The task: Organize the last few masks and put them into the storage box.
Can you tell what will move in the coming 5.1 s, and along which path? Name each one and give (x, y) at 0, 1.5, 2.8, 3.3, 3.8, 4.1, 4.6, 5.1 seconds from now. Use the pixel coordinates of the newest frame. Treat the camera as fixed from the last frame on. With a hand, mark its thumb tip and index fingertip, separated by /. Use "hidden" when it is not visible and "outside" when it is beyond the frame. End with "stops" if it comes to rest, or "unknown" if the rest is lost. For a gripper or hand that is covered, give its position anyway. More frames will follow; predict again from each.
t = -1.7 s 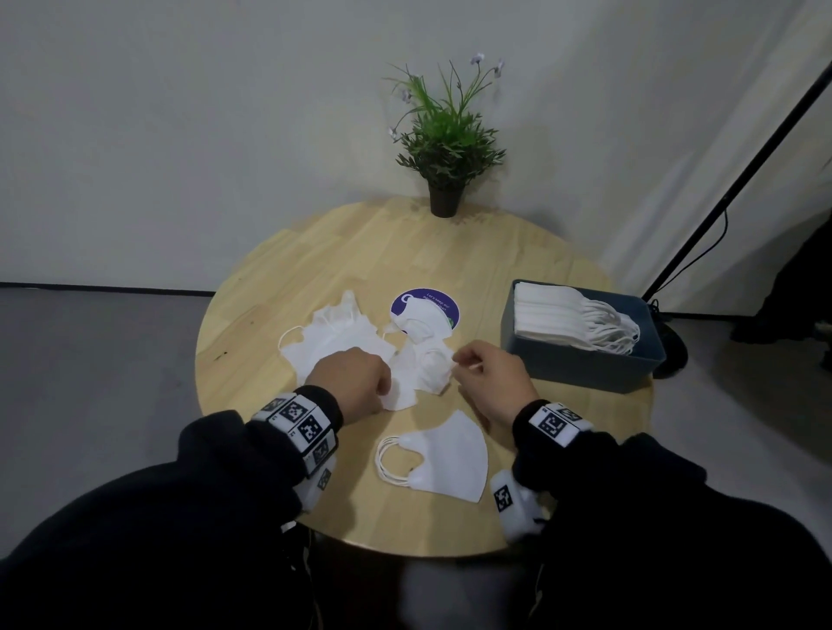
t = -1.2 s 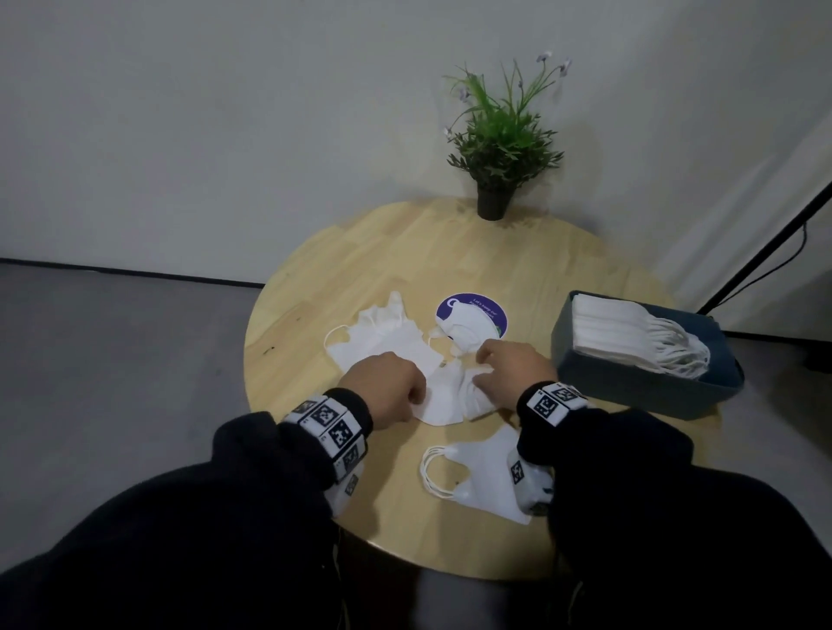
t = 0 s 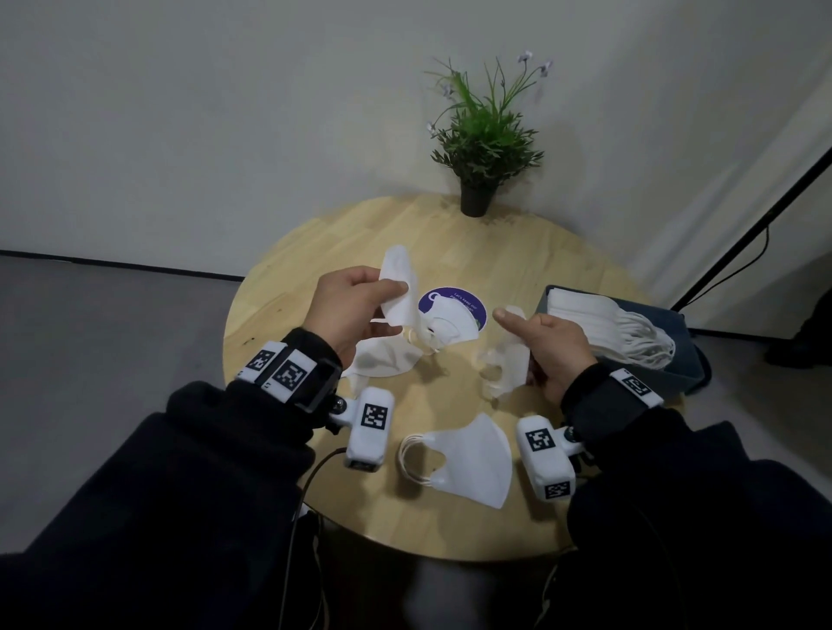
white folded face mask: (400, 291) (444, 356) (472, 438) (470, 461) hidden hidden hidden hidden
white folded face mask: (508, 356) (456, 352) (477, 436) (473, 458) (477, 465) stops
white folded face mask: (383, 356) (383, 356) (383, 356) (383, 356) (383, 356) (383, 356) (393, 363) (374, 311)
white folded face mask: (451, 321) (451, 321) (451, 321) (451, 321) (451, 321) (451, 321) (448, 337) (447, 379)
left hand: (404, 288)/(399, 290) (453, 325)/(444, 328) (423, 422)/(431, 407) (423, 444)/(427, 430) (452, 450)/(452, 439) (446, 420)/(459, 423) (376, 377)/(380, 382) (383, 304)/(385, 306)
right hand: (490, 311)/(533, 334) (482, 343)/(482, 346) (517, 437)/(520, 430) (510, 460)/(513, 444) (501, 452)/(503, 430) (483, 410)/(488, 406) (466, 333)/(467, 337) (476, 367)/(476, 365)

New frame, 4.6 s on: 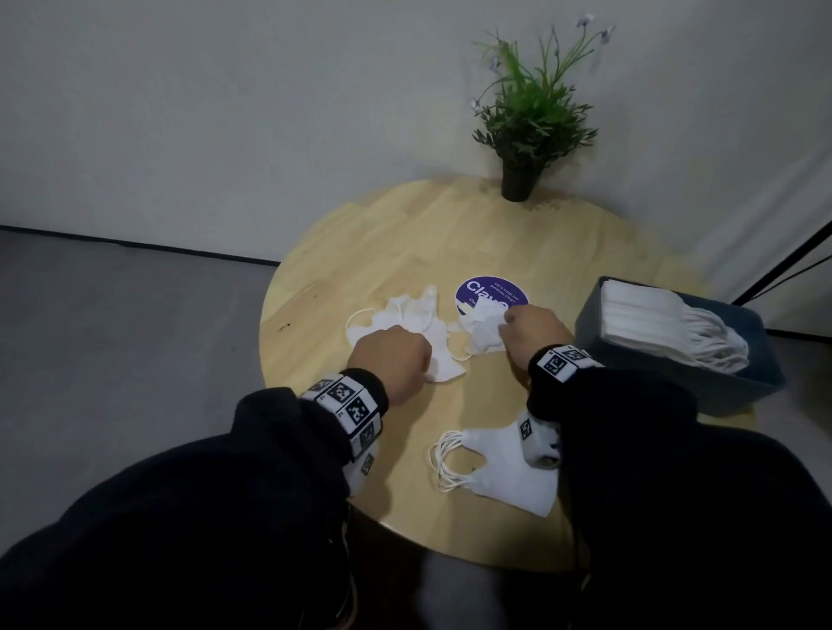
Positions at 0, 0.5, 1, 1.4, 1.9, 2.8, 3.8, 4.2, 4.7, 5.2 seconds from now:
white folded face mask: (435, 357) (426, 301) (439, 293) (427, 294) (496, 340) (535, 381) (534, 396) (542, 419) (524, 471) hidden
white folded face mask: (487, 329) (486, 373) (472, 374) (496, 318) (509, 333) (525, 372) (526, 385) (533, 405) (516, 458) (513, 460)
left hand: (412, 368)/(416, 373) (423, 293)/(425, 295) (436, 284)/(432, 290) (429, 286)/(424, 294) (482, 321)/(497, 318) (531, 335)/(510, 343) (537, 347)/(508, 353) (474, 400)/(474, 371) (460, 445)/(455, 425) (455, 456)/(457, 438)
right hand: (507, 325)/(508, 330) (518, 361)/(518, 360) (489, 365)/(492, 357) (502, 326)/(503, 308) (515, 327)/(504, 322) (552, 384)/(552, 365) (557, 374)/(549, 379) (575, 397)/(572, 401) (555, 455)/(558, 446) (552, 459)/(557, 446)

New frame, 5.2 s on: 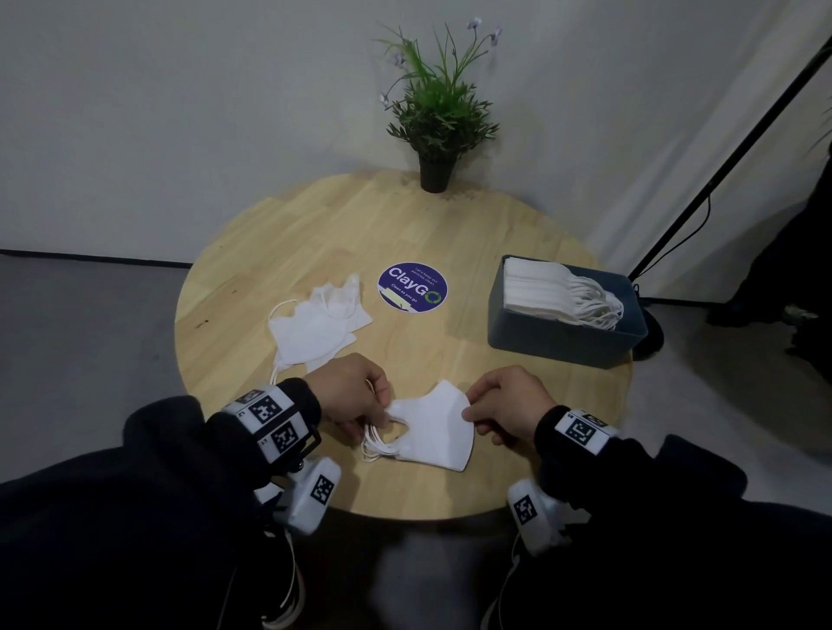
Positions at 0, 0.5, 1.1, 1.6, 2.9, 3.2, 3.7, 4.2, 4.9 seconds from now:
white folded face mask: (307, 335) (307, 335) (316, 338) (379, 318) (329, 272) (307, 260) (353, 293) (400, 328) (404, 335)
white folded face mask: (338, 346) (338, 346) (369, 329) (394, 316) (388, 349) (379, 285) (383, 294) (399, 321) (404, 329)
white folded face mask: (341, 301) (341, 301) (337, 307) (389, 305) (352, 309) (349, 303) stops
left hand: (378, 427)/(379, 410) (414, 443)/(426, 430) (307, 335)/(316, 339) (379, 301)/(384, 305) (320, 261)/(322, 263) (300, 254)/(304, 252) (417, 329)/(402, 346) (402, 317)/(397, 281) (399, 313)/(393, 310)
right hand: (467, 420)/(472, 408) (454, 426)/(450, 407) (431, 343)/(432, 349) (414, 311)/(415, 307) (416, 333)/(406, 333) (409, 294)/(398, 282) (392, 302)/(392, 298) (406, 318)/(406, 293) (430, 315)/(432, 311)

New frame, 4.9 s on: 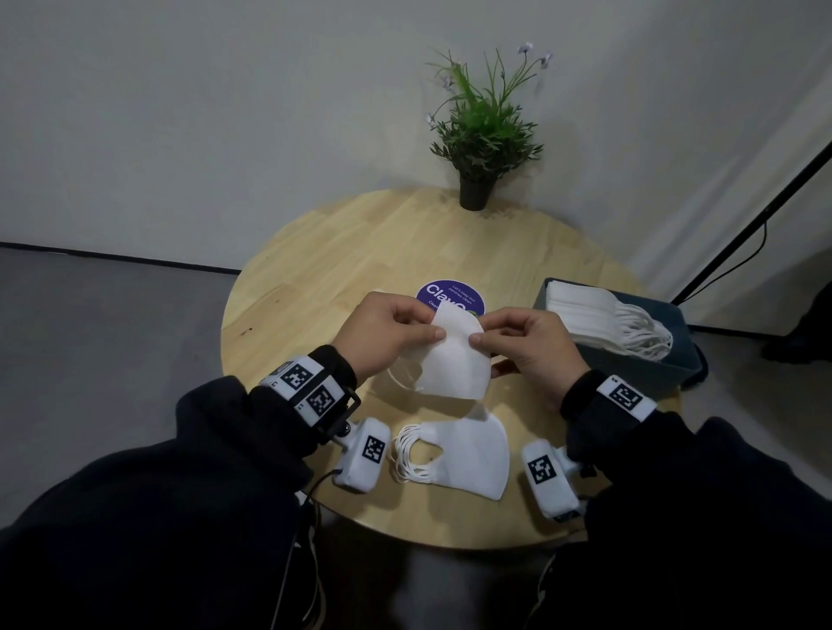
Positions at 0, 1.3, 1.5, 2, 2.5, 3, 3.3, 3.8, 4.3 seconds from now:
white folded face mask: (449, 357) (463, 372) (466, 405) (470, 451) hidden hidden hidden hidden hidden
white folded face mask: (455, 355) (471, 376) (475, 415) (483, 465) (478, 466) (477, 465) (479, 465) (481, 459) (475, 459)
left hand: (442, 333)/(436, 331) (451, 361)/(446, 345) (421, 400)/(425, 375) (411, 440)/(419, 433) (406, 443)/(416, 439) (414, 437)/(411, 430) (444, 438)/(449, 412) (456, 425)/(452, 413) (454, 415)/(445, 421)
right hand: (473, 338)/(474, 333) (490, 350)/(494, 354) (501, 383)/(506, 388) (506, 439)/(512, 431) (503, 447)/(508, 436) (500, 443)/(508, 437) (491, 425)/(501, 427) (491, 413)/(495, 418) (490, 414)/(490, 418)

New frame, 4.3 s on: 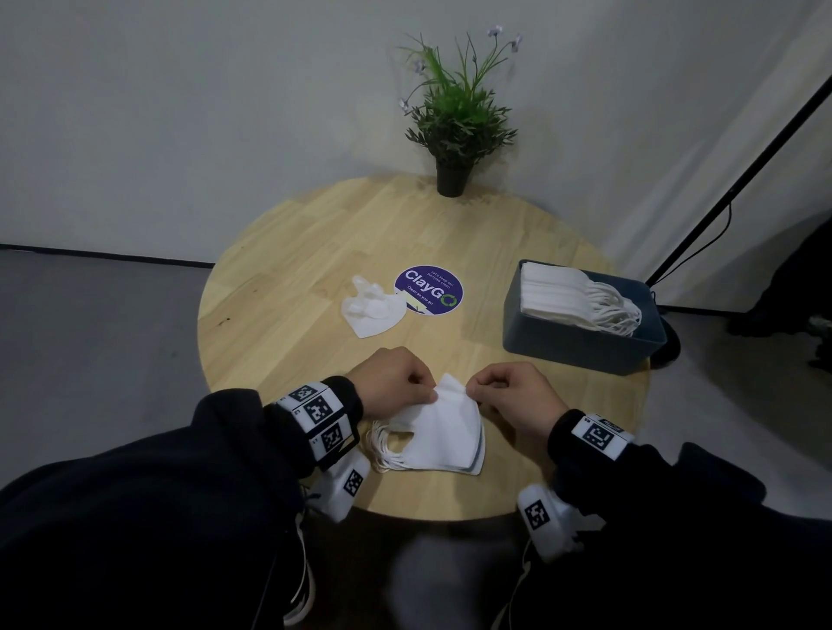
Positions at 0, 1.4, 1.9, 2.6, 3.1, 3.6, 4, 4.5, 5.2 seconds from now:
white folded face mask: (445, 426) (451, 433) (445, 444) (445, 444) (445, 444) hidden hidden hidden hidden
white folded face mask: (373, 309) (373, 309) (378, 308) (442, 340) (450, 413) (444, 433) (446, 434) (458, 429) (682, 269)
left hand: (433, 394)/(424, 401) (419, 410)/(423, 402) (358, 346)/(367, 339) (423, 345)/(420, 291) (398, 419)/(391, 409) (389, 432)/(390, 414) (427, 433)/(411, 389) (432, 440)/(432, 403) (624, 267)/(622, 270)
right hand: (468, 392)/(468, 396) (470, 409)/(478, 395) (461, 377)/(467, 379) (452, 329)/(440, 329) (473, 400)/(479, 396) (472, 423)/(483, 417) (450, 419)/(475, 395) (458, 431)/(462, 381) (666, 269)/(679, 258)

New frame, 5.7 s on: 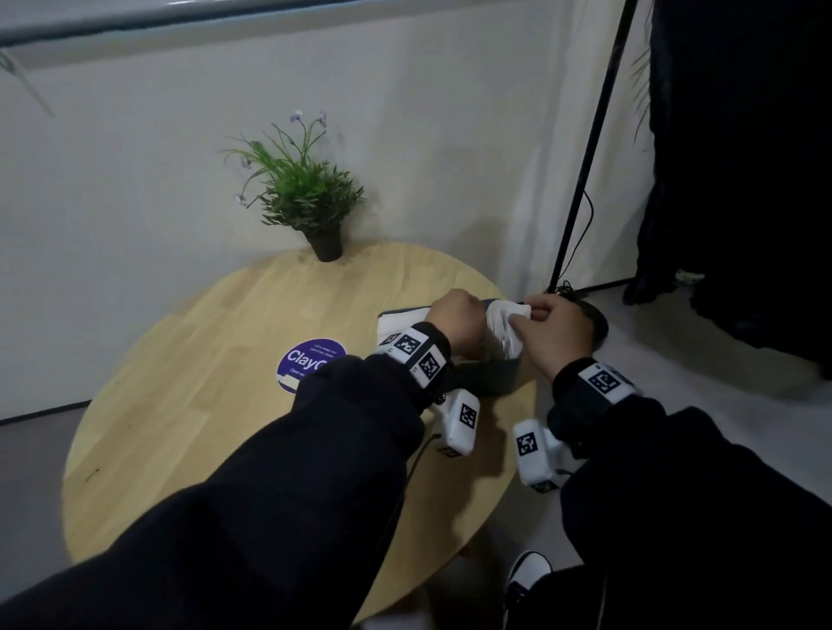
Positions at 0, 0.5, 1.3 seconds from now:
white folded face mask: (506, 326) (501, 340) (352, 327)
blue storage box with masks: (468, 356) (468, 356) (308, 350)
left hand: (481, 324)/(486, 327) (444, 304)/(460, 299) (239, 367)/(249, 363)
right hand: (514, 318)/(522, 307) (513, 341)/(522, 353) (355, 325)/(352, 340)

